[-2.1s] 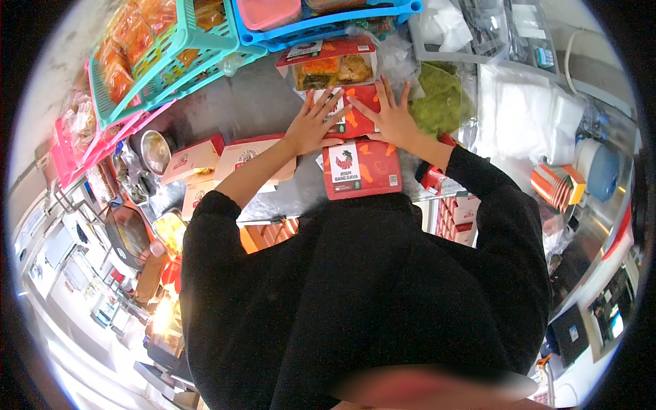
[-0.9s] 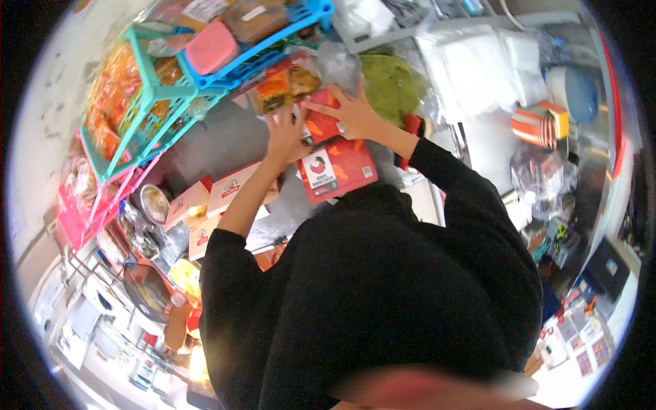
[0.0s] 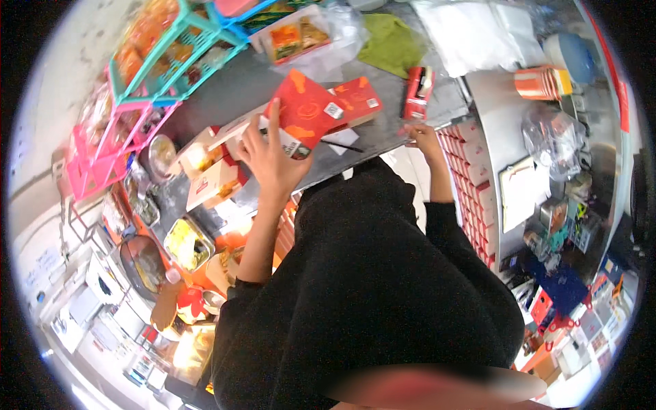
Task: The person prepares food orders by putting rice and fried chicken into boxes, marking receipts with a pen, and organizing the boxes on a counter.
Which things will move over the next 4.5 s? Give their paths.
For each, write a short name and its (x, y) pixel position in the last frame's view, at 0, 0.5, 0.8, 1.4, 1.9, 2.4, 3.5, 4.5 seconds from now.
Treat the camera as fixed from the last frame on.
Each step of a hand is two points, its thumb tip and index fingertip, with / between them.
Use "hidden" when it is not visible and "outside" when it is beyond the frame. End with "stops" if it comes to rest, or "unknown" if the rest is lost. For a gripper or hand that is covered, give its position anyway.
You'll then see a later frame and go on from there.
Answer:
red Ayam Bang Dava meal box: (299, 115) (296, 148) (293, 162) (285, 167) stops
red Ayam Bang Dava meal box: (293, 37) (293, 37) (293, 37) (294, 39) (302, 43) (305, 43) (304, 39) (264, 88)
left hand: (311, 148)/(281, 100) (298, 184)/(262, 143) (296, 186)/(278, 149) (247, 43)/(260, 48) (288, 57)/(269, 42) (300, 66)/(299, 32) (317, 62)/(304, 25) (281, 118)/(264, 67)
right hand: (405, 128)/(401, 135) (303, 173)/(309, 147) (340, 112)/(340, 106) (329, 20)/(318, 7) (328, 37)/(321, 21) (327, 59)/(301, 32) (322, 55)/(305, 36) (385, 135)/(382, 142)

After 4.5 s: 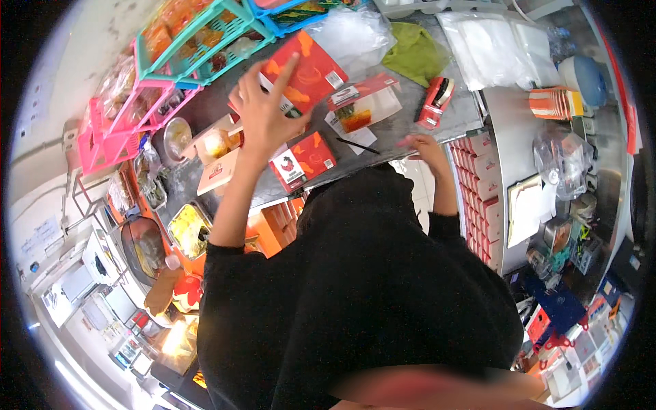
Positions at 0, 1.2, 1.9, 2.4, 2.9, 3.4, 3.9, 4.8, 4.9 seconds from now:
red Ayam Bang Dava meal box: (303, 161) hidden (309, 188) (325, 112) (339, 52) (339, 52) hidden hidden hidden
red Ayam Bang Dava meal box: (301, 75) (308, 151) (303, 179) (336, 40) (332, 47) stops
red Ayam Bang Dava meal box: (364, 101) (385, 96) (369, 99) (369, 99) (372, 100) (369, 106) (345, 34) (332, 26) (332, 26)
white paper receipt: (355, 136) (355, 136) (355, 136) (355, 136) (355, 136) (355, 136) (355, 136) (402, 43) (414, 22)
black pen: (358, 146) (358, 146) (358, 146) (358, 146) (358, 146) (358, 146) (358, 146) (356, 135) (355, 124)
left hand: (312, 108)/(304, 55) (297, 157)/(273, 141) (273, 189)/(278, 179) (317, 29)/(321, 31) (325, 111)/(333, 112) (344, 118)/(339, 114) (316, 41)/(305, 39) (351, 130)/(338, 124) (345, 119)/(333, 113)
right hand: (405, 139)/(401, 146) (381, 122)/(391, 116) (322, 151)/(328, 132) (357, 17)/(363, 28) (404, 96)/(396, 77) (394, 97)/(394, 81) (383, 22)/(381, 23) (410, 51)/(414, 51) (423, 24)/(424, 27)

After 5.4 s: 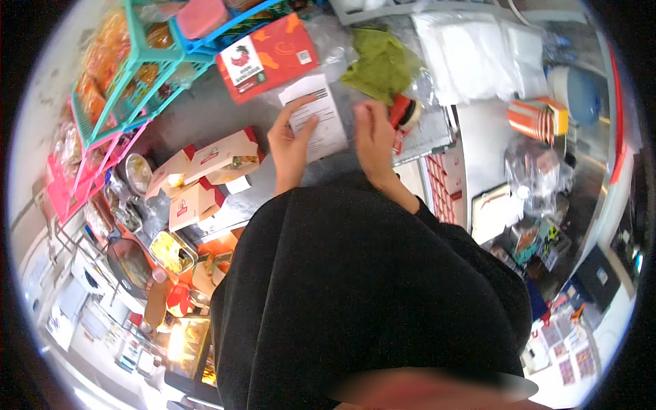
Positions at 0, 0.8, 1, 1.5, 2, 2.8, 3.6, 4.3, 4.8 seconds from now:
white paper receipt: (315, 117) (344, 179) (361, 201) (291, 49) (309, 46) (288, 38) stops
white paper receipt: (238, 184) (238, 184) (238, 184) (238, 184) (238, 184) (248, 173) (284, 161) (282, 162) (280, 167)
black pen: (308, 148) (307, 150) (307, 152) (307, 152) (307, 152) (297, 164) (289, 188) (295, 186) (283, 181)
left hand: (318, 120)/(308, 96) (347, 169)/(313, 122) (362, 184)/(334, 128) (299, 64)/(295, 56) (304, 76)/(304, 70) (242, 173)/(233, 170) (294, 177)/(272, 161) (296, 179)/(270, 161) (282, 181)/(265, 167)
right hand: (365, 111)/(366, 110) (381, 155)/(372, 154) (359, 146)/(354, 134) (276, 14)/(283, 8) (311, 13)/(308, 10) (310, 149)/(308, 136) (290, 162)/(294, 165) (293, 162)/(297, 167) (297, 170)/(285, 163)

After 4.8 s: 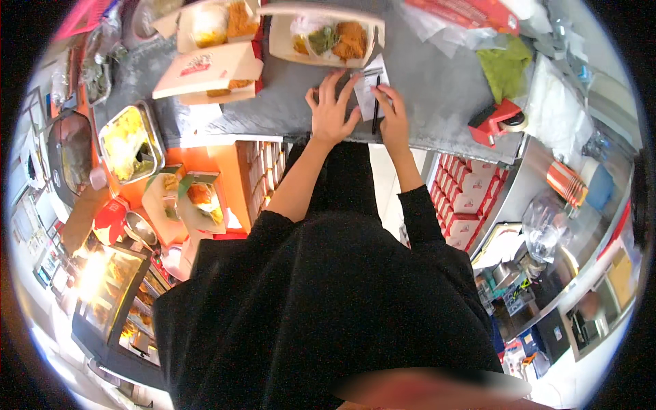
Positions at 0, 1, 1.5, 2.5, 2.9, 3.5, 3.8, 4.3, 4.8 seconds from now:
cream Paman chicken box: (324, 36) (342, 36) (343, 35) (348, 34) (346, 76) (475, 186) (520, 219) (531, 204) (461, 135)
left hand: (355, 107)/(350, 78) (288, 37)/(303, 28) (321, 61)/(341, 19) (329, 65)/(357, 24) (337, 110)/(355, 59) (455, 207)/(494, 189) (503, 236)/(536, 221) (509, 215)/(540, 200) (431, 156)/(462, 122)
right hand: (380, 105)/(376, 88) (387, 45)/(378, 30) (367, 70)/(349, 16) (489, 144)/(493, 143) (473, 136)/(470, 132) (457, 197)/(455, 181) (497, 228)/(500, 218) (535, 258)/(531, 257) (500, 200)/(492, 199)

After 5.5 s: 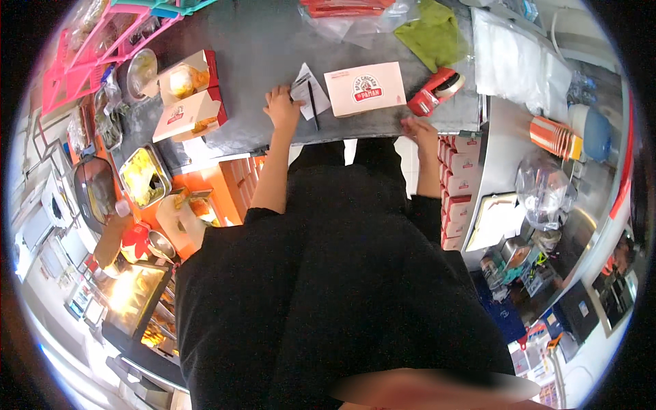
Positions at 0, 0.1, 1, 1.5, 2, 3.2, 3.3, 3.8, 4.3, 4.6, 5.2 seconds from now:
white paper receipt: (310, 92) (307, 87) (378, 92) (391, 79) (391, 89) (397, 68) stops
white paper receipt: (197, 149) (197, 149) (197, 149) (197, 149) (197, 149) (197, 149) (193, 142) (264, 105) (266, 80) stops
black pen: (314, 105) (314, 105) (314, 105) (314, 105) (314, 105) (314, 105) (327, 91) (304, 105) (296, 95) (293, 97) (305, 99)
left hand: (304, 103)/(291, 92) (297, 96)/(287, 88) (367, 102)/(379, 67) (381, 94)/(376, 47) (383, 64)/(382, 55) (190, 151)/(182, 154) (189, 138)/(176, 143) (273, 120)/(264, 104) (281, 100)/(258, 73) stops
right hand: (411, 119)/(407, 119) (403, 120)/(397, 122) (426, 104)/(420, 100) (406, 116)/(400, 115) (387, 111)/(376, 122) (333, 112)/(331, 89) (325, 107)/(324, 87) (322, 104)/(311, 100) (276, 82)/(280, 86) (275, 83)/(279, 86) (282, 85)/(283, 90)

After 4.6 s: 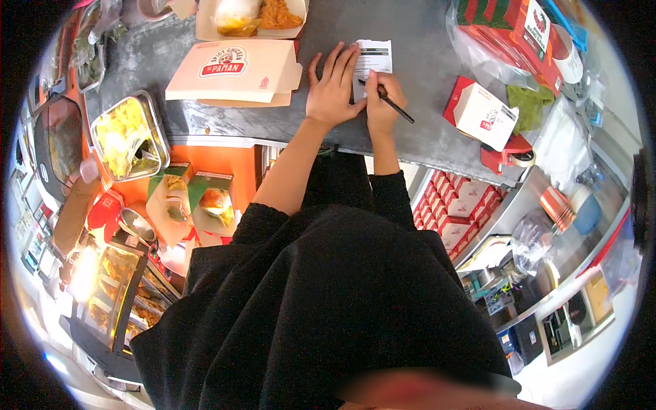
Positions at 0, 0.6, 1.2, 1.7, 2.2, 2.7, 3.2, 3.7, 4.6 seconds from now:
cream Paman chicken box: (235, 72) (235, 72) (235, 72) (274, 96) (281, 105) (294, 101) (352, 123) (453, 144) (349, 124)
black pen: (387, 100) (395, 105) (400, 92) stops
left hand: (368, 99)/(358, 50) (369, 100)/(357, 50) (230, 115)/(208, 106) (221, 106)/(226, 80) (267, 140)/(281, 95) (282, 129)/(291, 87) (344, 150)/(350, 110) (437, 172)/(471, 145) (302, 69)/(281, 33)
right hand: (374, 74)/(375, 80) (376, 78)/(376, 85) (316, 93)/(322, 59) (328, 107)/(320, 78) (308, 138)/(288, 84) (466, 155)/(477, 157) (477, 159)/(475, 153) (425, 167)/(426, 156) (472, 153)/(469, 149)

